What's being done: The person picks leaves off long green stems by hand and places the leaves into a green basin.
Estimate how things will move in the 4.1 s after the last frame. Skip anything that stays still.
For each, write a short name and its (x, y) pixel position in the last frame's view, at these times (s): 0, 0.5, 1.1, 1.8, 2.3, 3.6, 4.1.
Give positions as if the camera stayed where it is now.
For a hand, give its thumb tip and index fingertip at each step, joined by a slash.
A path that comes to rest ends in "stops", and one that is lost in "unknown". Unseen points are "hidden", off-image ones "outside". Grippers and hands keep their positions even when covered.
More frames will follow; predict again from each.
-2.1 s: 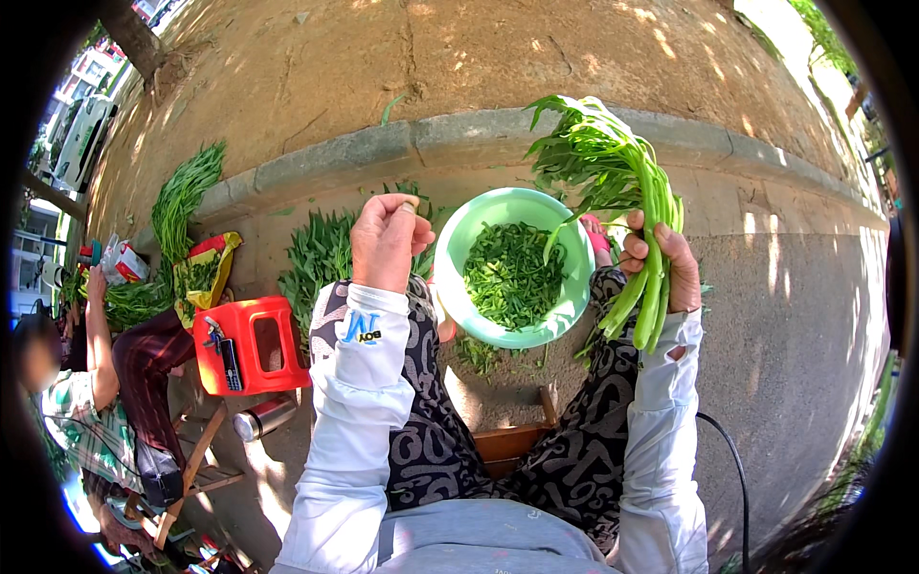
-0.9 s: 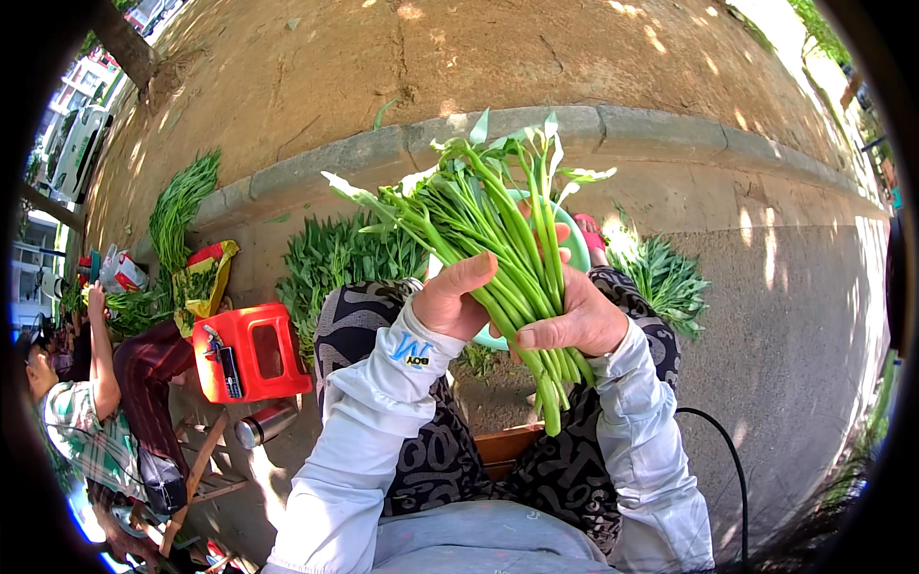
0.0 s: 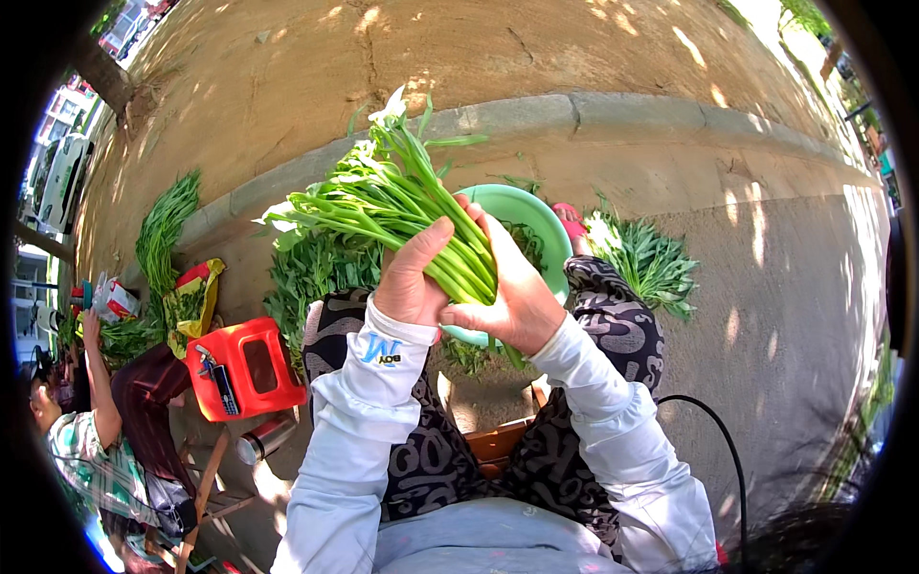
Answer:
bunch of leafy green stems: (416, 222) (470, 207) (705, 234) (635, 293) (633, 281) hidden hidden
left hand: (443, 224)/(438, 186) (448, 215)/(472, 199) (485, 242)/(483, 208) (530, 252)/(521, 223) (549, 252)/(546, 225) (356, 361)/(345, 320) (352, 355)/(347, 331)
right hand: (445, 322)/(483, 208) (479, 260)/(490, 219) (688, 239)/(698, 248) (598, 312)/(623, 327) (622, 297)/(641, 317) (414, 301)/(407, 274) (417, 302)/(410, 276)

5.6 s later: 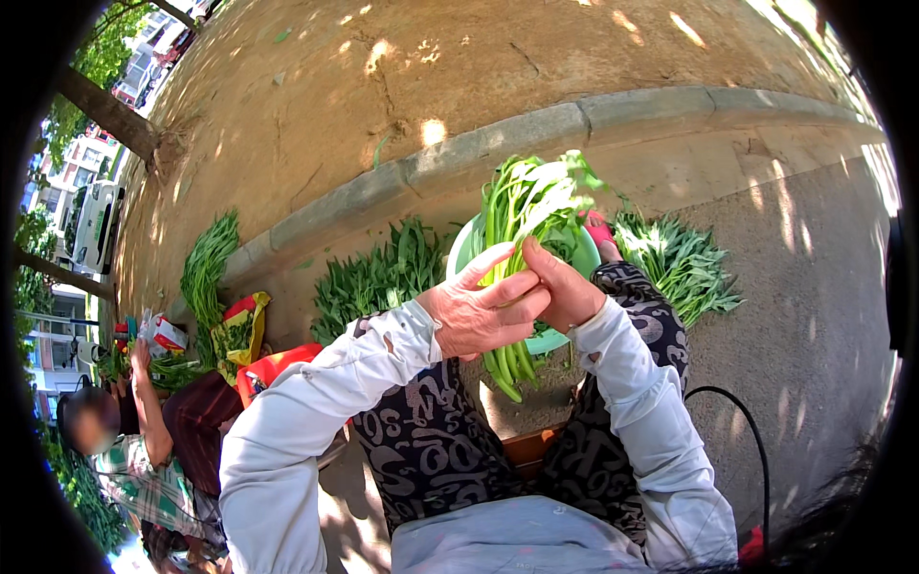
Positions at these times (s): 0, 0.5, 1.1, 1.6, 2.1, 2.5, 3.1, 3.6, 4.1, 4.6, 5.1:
bunch of leafy green stems: (520, 237) (537, 227) (450, 239) (452, 252) (459, 251) (406, 254) (455, 254) (450, 250) (416, 262) (425, 249) (444, 243)
left hand: (503, 315)/(518, 319) (486, 308)/(465, 251) (482, 264)/(481, 240) (482, 266)/(482, 246) (476, 265)/(476, 245) (422, 252)/(417, 235) (472, 265)/(466, 233) (475, 266)/(471, 235) (426, 248)/(424, 235) (457, 257)/(435, 223) (482, 260)/(462, 226)
right hand: (525, 243)/(492, 269) (523, 269)/(507, 244) (504, 302)/(499, 273) (520, 272)/(518, 273) (533, 259)/(530, 265) (565, 237)/(554, 242) (508, 295)/(521, 283) (519, 286)/(510, 281) (559, 238)/(570, 251) (542, 260)/(545, 272) (549, 244)/(536, 259)

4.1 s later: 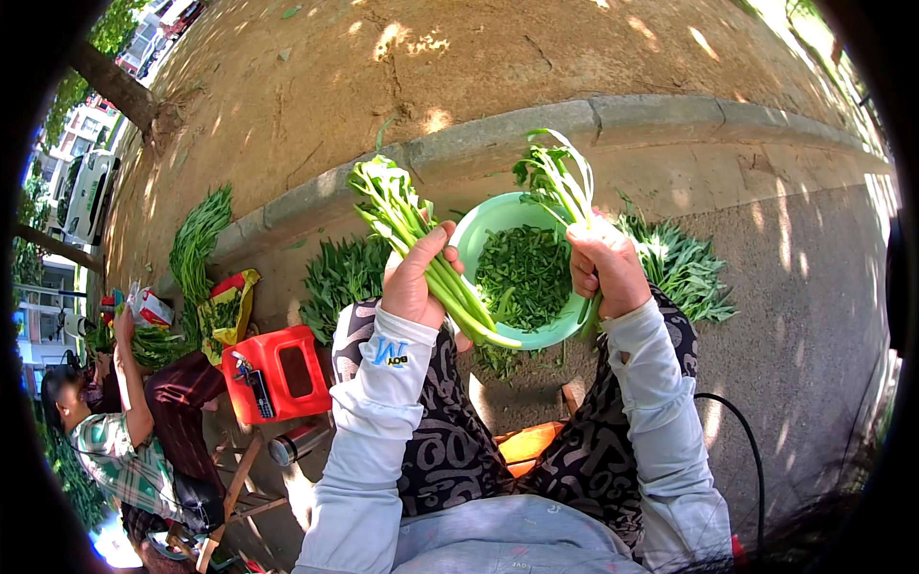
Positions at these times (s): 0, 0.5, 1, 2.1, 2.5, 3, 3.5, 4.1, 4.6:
bunch of leafy green stems: (424, 247) (435, 233) (455, 229) (475, 234) (452, 235) (442, 237) (485, 223) (487, 223) (461, 237)
left hand: (435, 233)/(432, 219) (468, 245)/(446, 208) (493, 249)/(474, 213) (502, 266)/(493, 229) (483, 254)/(465, 224) (480, 242)/(468, 231) (515, 262)/(511, 238) (519, 264)/(513, 247) (487, 248)/(476, 233)
right hand: (575, 233)/(584, 248) (557, 254)/(559, 267) (565, 239)/(551, 252) (583, 220)/(568, 232) (573, 229)/(555, 242) (579, 226)/(562, 241) (567, 235)/(549, 257) (579, 225)/(561, 240) (579, 227)/(561, 241)

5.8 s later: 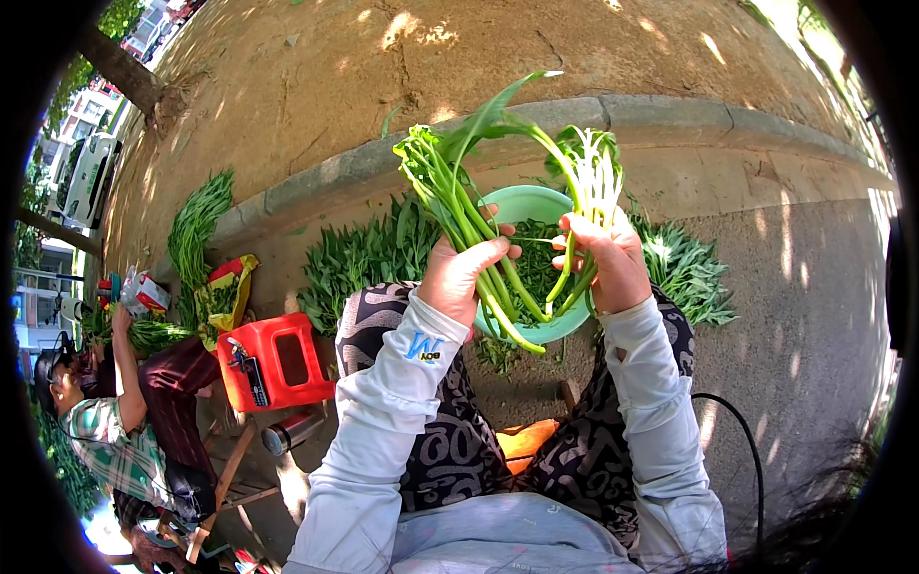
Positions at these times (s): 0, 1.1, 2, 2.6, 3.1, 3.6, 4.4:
bunch of leafy green stems: (488, 222) (502, 225) (505, 219) (533, 220) (537, 221) (530, 219) (526, 222)
left hand: (502, 243)/(495, 210) (510, 238)/(504, 209) (509, 240)/(510, 219) (502, 248)/(498, 224) (505, 243)/(498, 217) (509, 235)/(508, 212) (513, 235)/(512, 226)
right hand: (578, 223)/(574, 207) (529, 269)/(524, 240) (524, 279)/(520, 241) (568, 241)/(564, 222) (568, 235)/(564, 227) (559, 244)/(547, 236) (567, 242)/(551, 249)

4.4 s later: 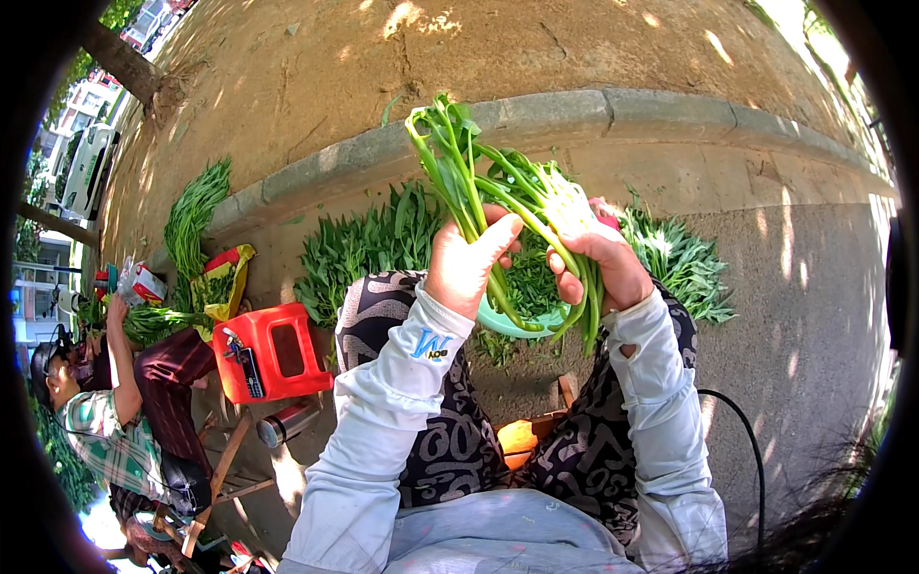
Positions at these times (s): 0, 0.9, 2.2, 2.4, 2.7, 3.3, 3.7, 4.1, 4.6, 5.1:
bunch of leafy green stems: (528, 212) (539, 206) (535, 201) (534, 202) (544, 204) (591, 205) (594, 207) (539, 211) (580, 207) (582, 207)
left hand: (515, 225)/(514, 216) (529, 248)/(523, 241) (503, 220)/(509, 199) (504, 222)/(512, 199) (510, 233)/(516, 204) (476, 220)/(478, 204) (473, 205)/(485, 195) (469, 193)/(492, 204) (496, 217)/(507, 215) (533, 248)/(531, 228)
right hand: (571, 234)/(553, 240) (564, 238)/(555, 235) (526, 273)/(525, 219) (523, 276)/(526, 220) (535, 258)/(536, 217) (583, 229)/(583, 208) (576, 240)/(569, 219) (509, 286)/(516, 225) (572, 234)/(565, 220) (588, 221)/(574, 214)

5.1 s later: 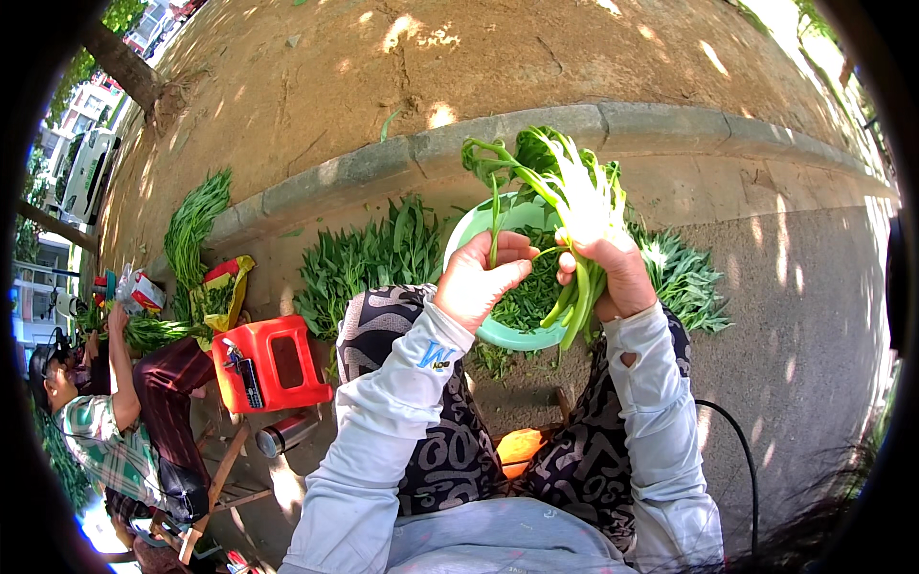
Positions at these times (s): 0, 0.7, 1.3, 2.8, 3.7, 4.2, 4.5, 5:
bunch of leafy green stems: (577, 222) (574, 223) (539, 208) (458, 238) (473, 230) (479, 224) (614, 169) (698, 253)
left hand: (530, 263)/(528, 243) (516, 259)/(515, 240) (481, 233)/(504, 218) (450, 219)/(466, 187) (468, 215)/(469, 163) (482, 211)/(497, 190) (503, 215)/(508, 186) (509, 221)/(516, 197)
right hand: (583, 236)/(569, 230) (570, 250)/(558, 235) (539, 282)/(527, 242) (473, 305)/(486, 271) (532, 268)/(535, 250) (507, 300)/(509, 247) (617, 225)/(612, 200) (684, 300)/(706, 282)

